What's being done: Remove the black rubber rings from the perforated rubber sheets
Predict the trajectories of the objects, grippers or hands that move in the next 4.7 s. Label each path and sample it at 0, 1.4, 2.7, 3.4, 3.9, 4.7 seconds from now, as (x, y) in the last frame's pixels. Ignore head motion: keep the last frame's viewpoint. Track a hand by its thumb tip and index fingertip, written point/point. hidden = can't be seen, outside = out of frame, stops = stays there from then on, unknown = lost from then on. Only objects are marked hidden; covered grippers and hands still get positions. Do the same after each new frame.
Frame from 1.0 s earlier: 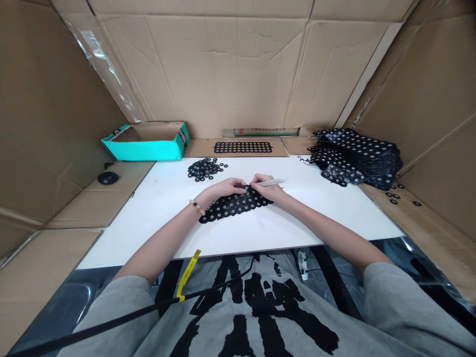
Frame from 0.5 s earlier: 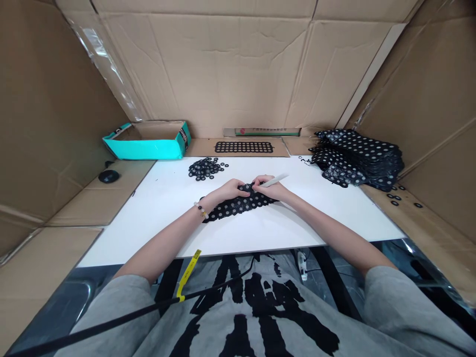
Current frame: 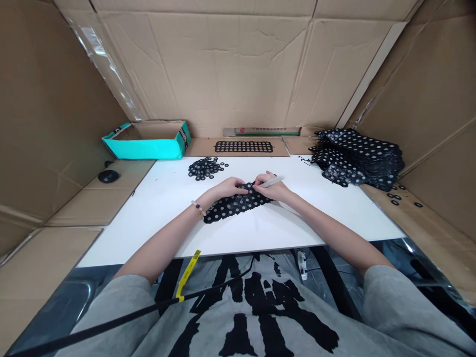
black perforated rubber sheet: (242, 201) (247, 200) (251, 201) (253, 199) (251, 197) (256, 198)

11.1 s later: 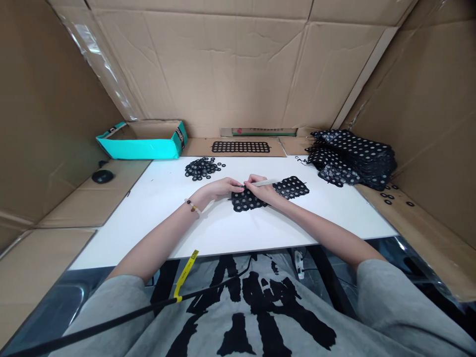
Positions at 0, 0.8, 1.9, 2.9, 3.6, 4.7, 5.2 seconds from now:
slim white pen-like tool: (263, 183) (266, 180) (271, 176) (264, 183) (264, 183) (263, 184) (266, 180)
left hand: (246, 191)/(242, 194) (246, 194)/(240, 194) (242, 188)/(239, 188) (242, 187)/(236, 188) (240, 192)/(234, 192) stops
right hand: (245, 183)/(250, 188) (248, 184)/(252, 189) (252, 177)/(255, 179) (248, 184)/(248, 184) (250, 185)/(251, 187) (248, 183)/(249, 186) (251, 180)/(252, 184)

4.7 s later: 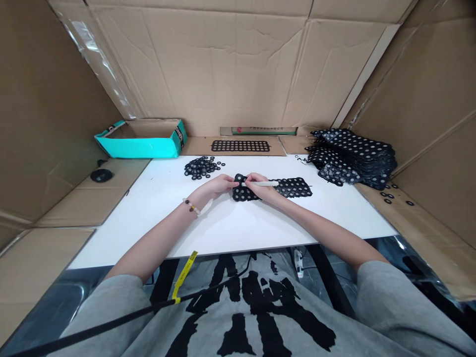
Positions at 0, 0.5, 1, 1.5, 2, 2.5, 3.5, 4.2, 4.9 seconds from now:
left hand: (243, 186)/(233, 188) (238, 191)/(230, 191) (239, 191)/(232, 192) (242, 189)/(233, 189) (237, 195)/(232, 192) (238, 194)/(230, 194) (237, 192)/(232, 192) (241, 192)/(237, 192) (242, 189)/(242, 187)

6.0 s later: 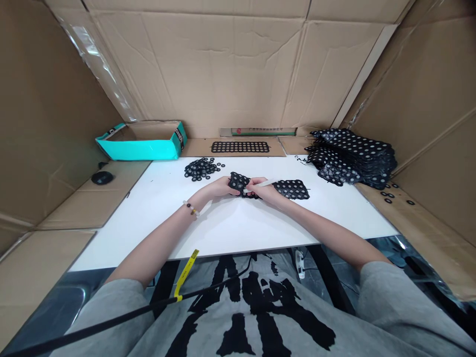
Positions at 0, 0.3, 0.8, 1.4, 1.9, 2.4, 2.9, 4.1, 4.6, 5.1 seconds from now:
right hand: (247, 188)/(249, 191) (246, 188)/(248, 192) (245, 189)/(247, 193) (250, 184)/(253, 187) (248, 184)/(250, 187) (248, 185)/(249, 190) (248, 182)/(250, 186) (246, 188)/(248, 192) (248, 182)/(250, 187) (253, 178)/(255, 183)

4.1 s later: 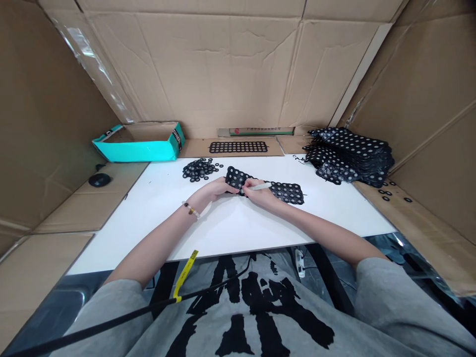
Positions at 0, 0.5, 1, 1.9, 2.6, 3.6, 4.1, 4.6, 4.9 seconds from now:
black perforated rubber sheet: (264, 189) (264, 190) (263, 191) (261, 190) (260, 190) (255, 195) (255, 198) (253, 196) (249, 192)
slim white pen-like tool: (257, 187) (262, 182) (266, 178) (266, 179) (261, 184) (266, 188) (267, 189) (266, 188) (261, 186)
right hand: (244, 188)/(246, 193) (246, 183)/(249, 187) (252, 179)/(253, 184) (251, 179)/(252, 184) (247, 182)/(249, 187) (248, 188)/(252, 193) (251, 190)/(253, 191) (249, 189)/(253, 190) (246, 187)/(248, 191)

